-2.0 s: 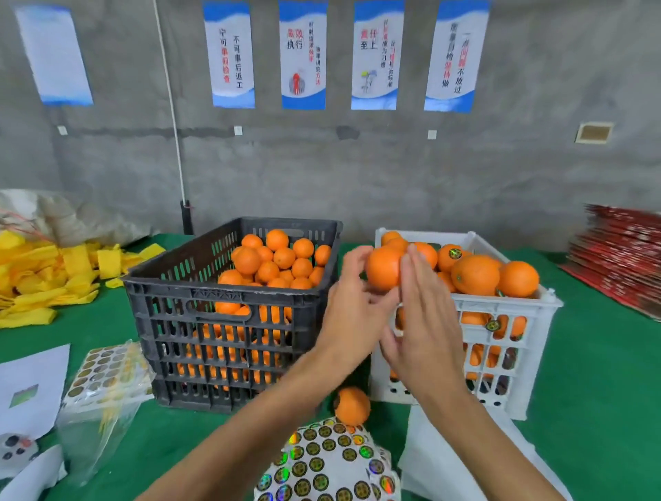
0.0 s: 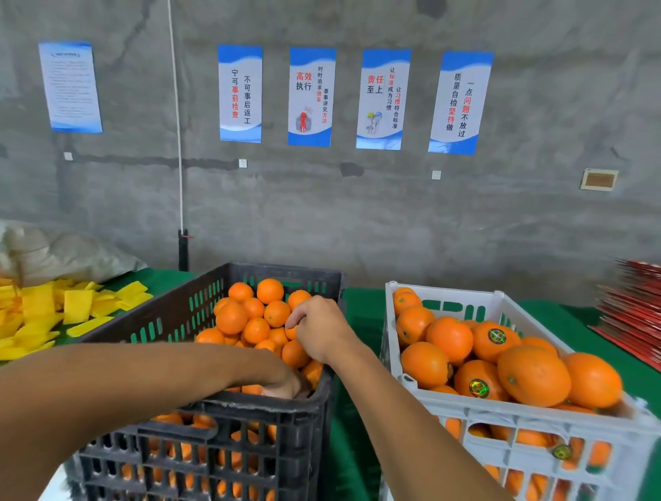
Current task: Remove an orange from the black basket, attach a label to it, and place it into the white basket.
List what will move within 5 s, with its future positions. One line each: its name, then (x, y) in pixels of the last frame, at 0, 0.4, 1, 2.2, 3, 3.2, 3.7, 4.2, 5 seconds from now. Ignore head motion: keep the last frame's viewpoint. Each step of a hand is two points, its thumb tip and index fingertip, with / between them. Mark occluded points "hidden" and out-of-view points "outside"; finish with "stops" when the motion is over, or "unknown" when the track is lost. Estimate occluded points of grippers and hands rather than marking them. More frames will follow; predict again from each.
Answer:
orange: hidden (289, 294) outside outside outside (401, 431) (447, 305) hidden hidden
right hand: (310, 324)/(290, 330) (293, 304)/(300, 272) outside outside outside (402, 470)/(424, 412) (455, 297)/(450, 275) (257, 371)/(259, 371) (246, 379)/(261, 379)

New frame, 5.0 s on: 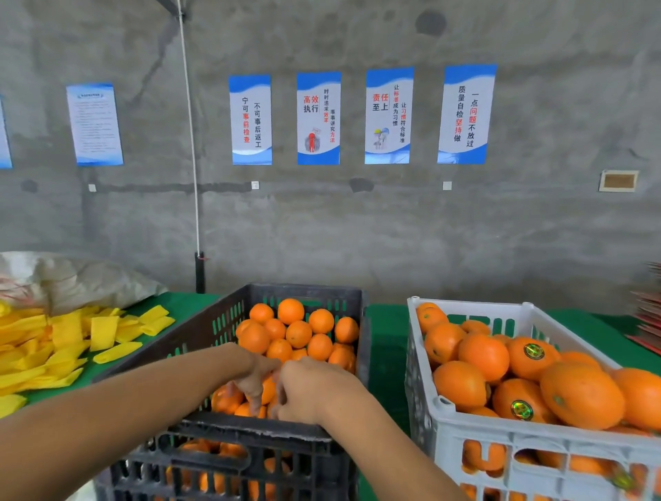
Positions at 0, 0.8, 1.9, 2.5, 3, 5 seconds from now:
orange: hidden (298, 333) outside outside outside (463, 318)
left hand: (252, 418)/(273, 392) (294, 349)/(300, 331) outside outside outside (288, 372)/(290, 352)
right hand: (275, 406)/(290, 405) (289, 351)/(301, 350) outside outside outside (320, 340)/(316, 341)

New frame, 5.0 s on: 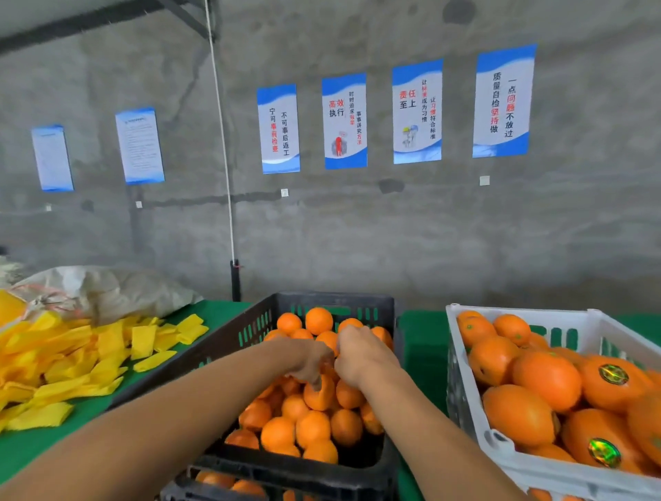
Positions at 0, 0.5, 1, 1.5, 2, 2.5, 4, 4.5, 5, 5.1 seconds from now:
orange: hidden hidden (377, 368) outside outside outside (481, 330) (522, 337) stops
left hand: (317, 388)/(320, 365) (321, 388)/(325, 366) (411, 477)/(401, 375) outside outside outside (417, 335)/(425, 294) (323, 395)/(329, 361) (312, 383)/(337, 346) (310, 379)/(333, 355)
right hand: (349, 354)/(344, 356) (352, 339)/(345, 334) (419, 416)/(415, 382) outside outside outside (522, 354)/(506, 331) (359, 360)/(349, 352) (364, 344)/(355, 342) (361, 344)/(353, 336)

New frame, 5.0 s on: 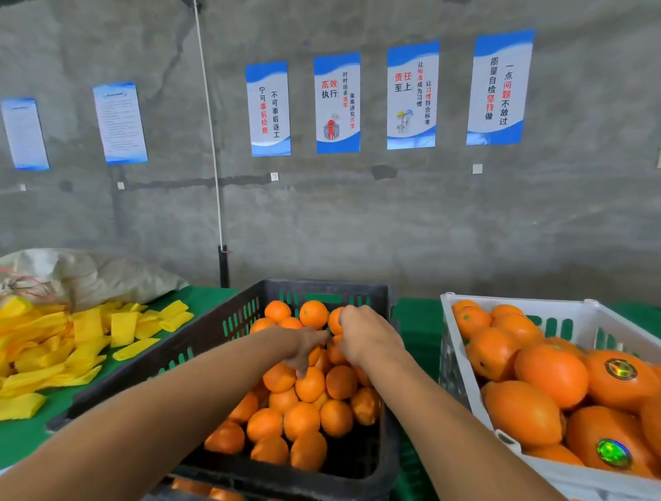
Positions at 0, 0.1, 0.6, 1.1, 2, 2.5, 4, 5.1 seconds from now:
orange: hidden hidden (333, 294) (400, 485) outside outside (604, 341) (604, 341)
left hand: (300, 375)/(327, 336) (298, 371)/(323, 346) (339, 318)/(328, 264) outside outside outside (379, 324)/(384, 310) (327, 398)/(330, 360)
right hand: (356, 336)/(346, 334) (353, 336)/(345, 327) (340, 301)/(350, 276) outside outside outside (455, 372)/(453, 328) (365, 331)/(348, 322)

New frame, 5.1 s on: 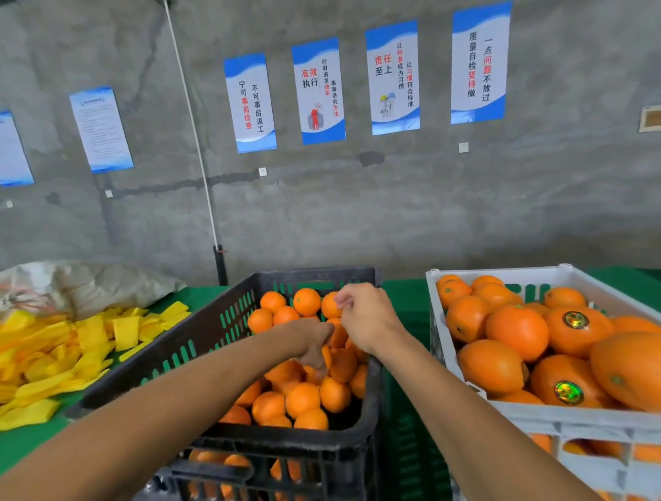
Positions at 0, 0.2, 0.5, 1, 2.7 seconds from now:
orange: hidden hidden (412, 359) outside (468, 497)
left hand: (323, 375)/(324, 341) (350, 310)/(345, 294) (443, 420)/(407, 324) outside outside/(471, 476)
right hand: (352, 309)/(336, 302) (345, 294)/(340, 284) (433, 390)/(433, 317) outside outside

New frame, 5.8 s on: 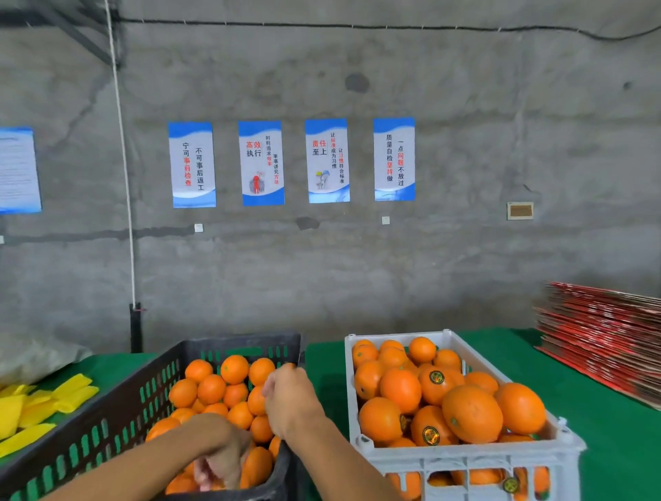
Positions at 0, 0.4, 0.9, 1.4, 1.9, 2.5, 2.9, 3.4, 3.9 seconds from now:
orange: hidden (264, 370) outside outside outside outside outside outside outside

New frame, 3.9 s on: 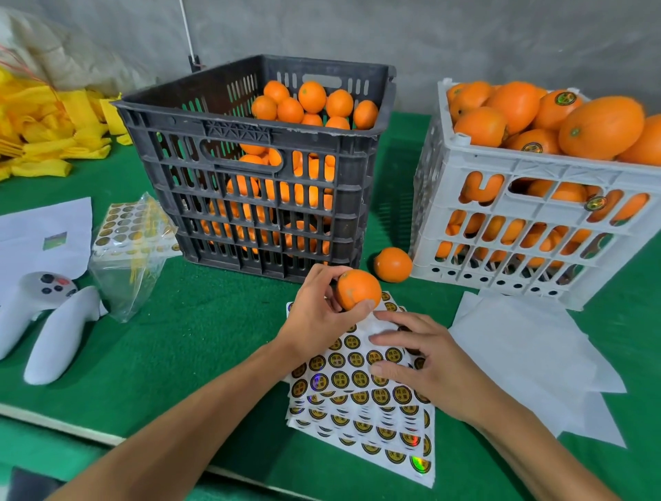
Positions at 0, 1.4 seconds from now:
orange: (358, 291) (369, 304)
left hand: (370, 302)/(355, 271) (383, 316)/(363, 282)
right hand: (374, 369)/(368, 338) (391, 306)/(399, 295)

